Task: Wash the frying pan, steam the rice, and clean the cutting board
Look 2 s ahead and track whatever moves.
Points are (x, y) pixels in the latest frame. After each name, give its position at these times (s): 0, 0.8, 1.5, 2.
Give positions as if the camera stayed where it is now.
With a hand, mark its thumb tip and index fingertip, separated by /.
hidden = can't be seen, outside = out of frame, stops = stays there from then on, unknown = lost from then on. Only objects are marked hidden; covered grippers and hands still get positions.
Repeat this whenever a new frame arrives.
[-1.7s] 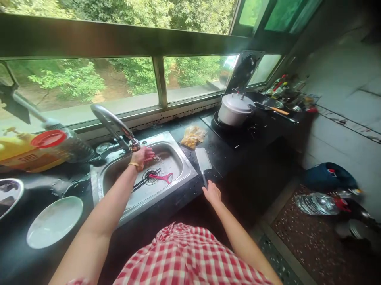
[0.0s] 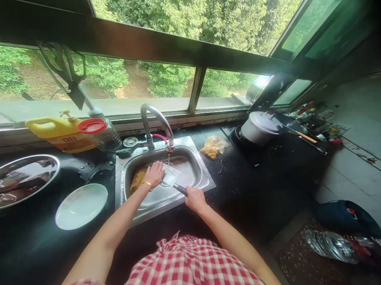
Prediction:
steel cleaver with black handle: (171, 177) (174, 179) (173, 170) (163, 160)
left hand: (164, 172)/(163, 165) (167, 161)/(165, 153) (153, 165)/(149, 156) (137, 150)/(131, 147)
right hand: (187, 196)/(187, 194) (180, 194)/(180, 195) (182, 185)/(180, 185) (179, 176)/(178, 173)

